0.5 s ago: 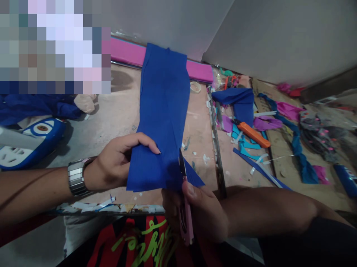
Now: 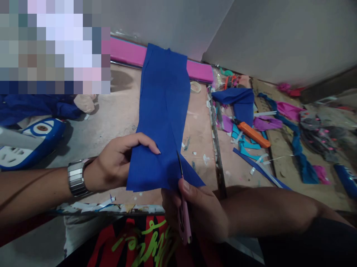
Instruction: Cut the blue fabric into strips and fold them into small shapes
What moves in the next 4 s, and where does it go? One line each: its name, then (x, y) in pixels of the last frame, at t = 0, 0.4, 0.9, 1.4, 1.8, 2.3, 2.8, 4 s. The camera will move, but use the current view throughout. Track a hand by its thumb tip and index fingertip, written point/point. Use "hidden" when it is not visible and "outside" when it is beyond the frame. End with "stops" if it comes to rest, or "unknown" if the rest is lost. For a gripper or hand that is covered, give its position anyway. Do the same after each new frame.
blue fabric piece: (162, 122) (163, 126) (164, 128) (164, 130) (164, 134) stops
left hand: (154, 166)/(158, 155) (153, 168)/(158, 159) (154, 172)/(159, 162) (154, 174)/(160, 163) (152, 173)/(160, 167) (152, 170)/(159, 164) (153, 174)/(161, 167) (154, 176)/(161, 168)
right hand: (180, 176)/(176, 205) (185, 176)/(177, 205) (183, 174)/(172, 204) (184, 174)/(162, 204) (181, 174)/(146, 177) (181, 171)/(156, 197) (182, 169)/(160, 205) (180, 169)/(146, 185)

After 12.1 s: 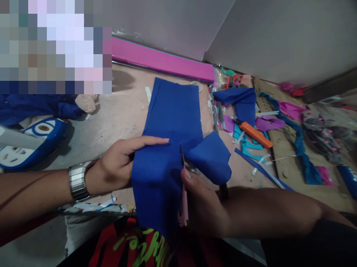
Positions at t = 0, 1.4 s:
left hand: (156, 164)/(170, 142) (154, 177)/(173, 162)

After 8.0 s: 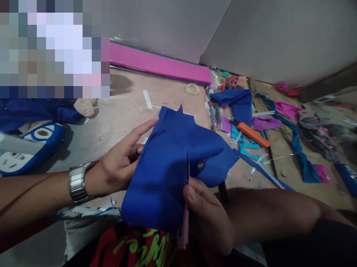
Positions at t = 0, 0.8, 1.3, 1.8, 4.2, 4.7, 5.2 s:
blue fabric piece: (166, 163) (165, 168) (162, 169) (163, 172) (163, 167) (159, 172) hidden
left hand: (153, 160)/(158, 125) (152, 181)/(171, 158) (152, 179)/(169, 158) (154, 190)/(176, 163) (153, 188)/(173, 151) (157, 171)/(155, 116) unknown
right hand: (185, 183)/(180, 210) (188, 181)/(177, 204) (186, 181)/(176, 206) (187, 179)/(176, 200) (193, 180)/(179, 200) (187, 183)/(179, 211) (192, 191)/(179, 211)

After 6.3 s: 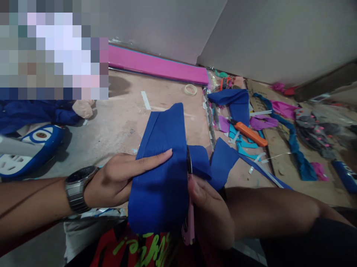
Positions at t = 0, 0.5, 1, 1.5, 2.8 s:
blue fabric piece: (162, 171) (163, 173) (159, 172) (152, 166) hidden
pink-handled scissors: (190, 189) (194, 189) (191, 195) (185, 198) (187, 194)
left hand: (151, 185)/(175, 153) (153, 190)/(178, 156) (152, 174)/(148, 119) (153, 175)/(163, 132) unknown
right hand: (189, 178)/(179, 200) (194, 180)/(179, 201) (190, 186)/(178, 204) (184, 192)/(176, 211) (188, 189)/(175, 203)

